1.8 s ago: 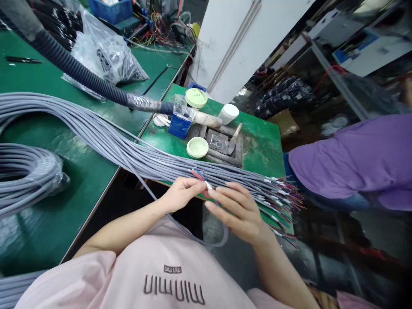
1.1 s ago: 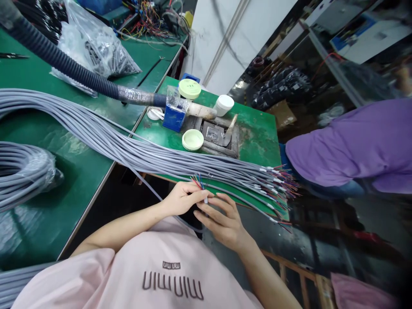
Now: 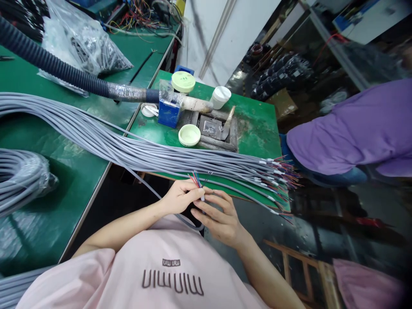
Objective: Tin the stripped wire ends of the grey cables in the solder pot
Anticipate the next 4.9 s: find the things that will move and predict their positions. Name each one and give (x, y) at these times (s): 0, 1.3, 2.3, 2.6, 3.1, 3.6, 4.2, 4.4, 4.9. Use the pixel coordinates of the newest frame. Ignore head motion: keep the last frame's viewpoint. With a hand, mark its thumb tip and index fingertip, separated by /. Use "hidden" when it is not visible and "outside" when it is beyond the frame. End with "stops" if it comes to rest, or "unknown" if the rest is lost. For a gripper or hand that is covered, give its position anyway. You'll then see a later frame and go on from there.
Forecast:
grey cable with stripped wire ends: (187, 223) (218, 192) hidden hidden hidden hidden hidden hidden hidden
grey cable with stripped wire ends: hidden hidden (190, 231) (190, 228) (188, 228) (188, 223) (189, 222) (189, 225) (189, 219)
left hand: (207, 190)/(204, 203) (214, 191)/(216, 189) (213, 190)/(207, 195) (206, 185)/(200, 180) (199, 176)/(197, 174) (198, 174)/(198, 173) (201, 172)/(197, 173) (203, 173)/(201, 174) (208, 182)/(202, 187)
right hand: (202, 213)/(191, 214) (235, 216)/(226, 204) (209, 200)/(201, 202) (209, 199)/(201, 201) (208, 196)/(199, 197) (206, 193)/(199, 195) (204, 193)/(197, 194) (205, 190)/(198, 188) (210, 183)/(203, 187)

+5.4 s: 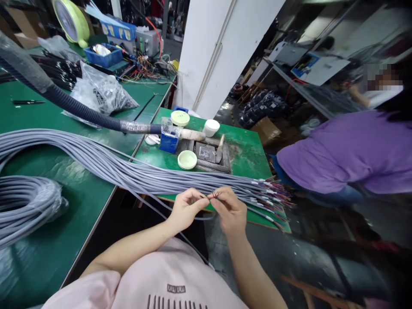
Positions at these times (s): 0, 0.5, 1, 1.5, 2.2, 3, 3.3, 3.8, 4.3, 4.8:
grey cable with stripped wire ends: (198, 218) (190, 218) (187, 217) (188, 214) (193, 209) (192, 212) (192, 219) (192, 228) stops
left hand: (209, 200)/(203, 203) (200, 187)/(197, 186) (186, 185)/(187, 184) (186, 185)/(186, 183) (186, 185)/(186, 181) (186, 185)/(186, 181) (185, 185)/(186, 181) (186, 184)/(186, 181) (186, 184)/(186, 181) (193, 188)/(191, 186)
right hand: (211, 198)/(212, 200) (202, 165)/(202, 169) (189, 156)/(190, 160) (197, 151)/(197, 154) (211, 150)/(211, 152) (213, 151)/(213, 154) (214, 158)/(215, 163) (210, 172)/(211, 179) (209, 173)/(210, 180) (204, 179)/(204, 187)

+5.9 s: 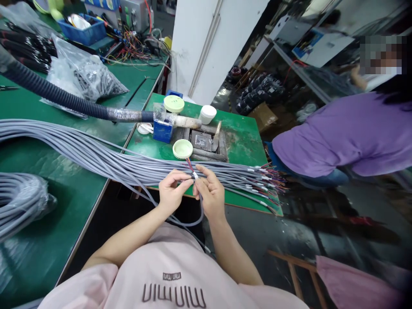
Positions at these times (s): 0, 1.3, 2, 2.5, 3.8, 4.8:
grey cable with stripped wire ends: (184, 224) (184, 229) (187, 211) (183, 207) (191, 181) (189, 231)
left hand: (192, 181)/(189, 177) (194, 182)/(190, 180) (162, 166)/(163, 163) (162, 167)/(162, 164) (153, 159)/(155, 159) (190, 193)/(198, 188)
right hand: (196, 179)/(195, 167) (201, 175)/(195, 173) (196, 142)/(192, 141) (183, 141)/(182, 142) (210, 130)/(208, 131) (199, 207)/(193, 203)

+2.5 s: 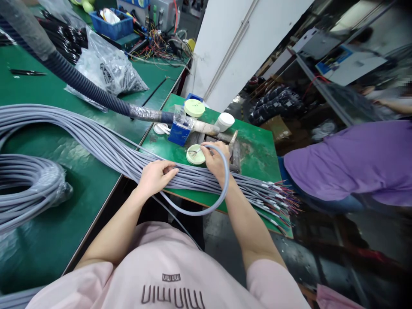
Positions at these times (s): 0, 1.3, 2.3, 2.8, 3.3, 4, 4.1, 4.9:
grey cable with stripped wire ends: (193, 214) (200, 187) (204, 242) (200, 249) (198, 241) (195, 245) (194, 248) (193, 254)
left hand: (177, 170)/(177, 167) (170, 161)/(171, 161) (207, 203)/(214, 198) (214, 207)/(214, 205) (218, 209)/(205, 215) (218, 207)/(208, 204) (216, 205)/(206, 201) (212, 192)/(204, 191)
right hand: (201, 146)/(199, 147) (229, 137)/(225, 138) (214, 218)/(211, 214) (222, 220)/(216, 213) (211, 218)/(207, 228) (212, 214)/(205, 220) (212, 213)/(205, 219) (213, 209)/(206, 217)

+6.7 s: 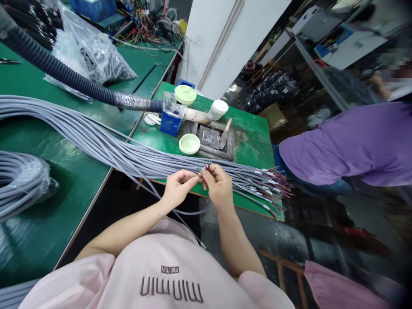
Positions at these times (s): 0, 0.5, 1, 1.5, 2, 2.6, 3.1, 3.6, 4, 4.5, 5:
grey cable with stripped wire ends: (188, 213) (196, 198) (199, 191) (200, 189) (200, 195) (199, 207) (200, 210) (200, 210) (201, 211) (206, 231) (212, 184)
left hand: (202, 178)/(197, 180) (190, 172)/(192, 173) (190, 172)/(192, 172) (190, 171)/(192, 170) (190, 171)/(191, 170) (190, 171)/(190, 171) (190, 171)/(191, 170) (190, 170)/(190, 171) (190, 170)/(191, 170) (195, 178)/(196, 176) (203, 186)/(202, 186)
right hand: (202, 170)/(202, 174) (210, 143)/(213, 148) (212, 136)/(211, 139) (214, 138)/(214, 139) (214, 136)/(212, 136) (213, 165)/(210, 144) (214, 168)/(209, 147) (216, 168)/(209, 149) (219, 170)/(214, 149) (265, 233)/(270, 227) (243, 197)/(230, 188)

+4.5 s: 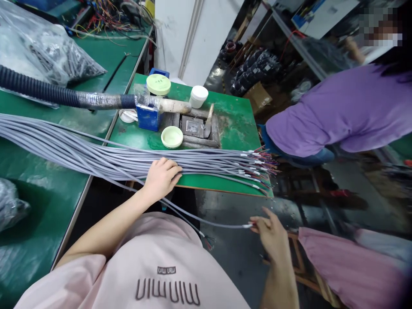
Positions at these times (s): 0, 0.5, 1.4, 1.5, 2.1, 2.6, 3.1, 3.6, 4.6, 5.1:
grey cable with stripped wire ends: (201, 221) (195, 176) hidden hidden hidden hidden hidden hidden hidden hidden
grey cable with stripped wire ends: hidden hidden (184, 216) (184, 216) (184, 215) (183, 217) (184, 217) (187, 208) (180, 187) (188, 175)
left hand: (180, 172)/(181, 170) (186, 180)/(185, 180) (191, 187)/(190, 180) (189, 187)/(188, 179) (186, 177)/(183, 180) (185, 177)/(181, 181) (185, 182)/(185, 182) (174, 172)/(173, 155) (161, 163)/(163, 158) (162, 162)/(164, 157)
right hand: (255, 213)/(259, 206) (226, 184)/(215, 176) (195, 200)/(187, 198) (194, 199)/(186, 196) (193, 197)/(184, 191) (194, 195)/(186, 183) (193, 191)/(184, 177) (199, 160)/(192, 152) (178, 138)/(173, 137) (200, 131)/(197, 127)

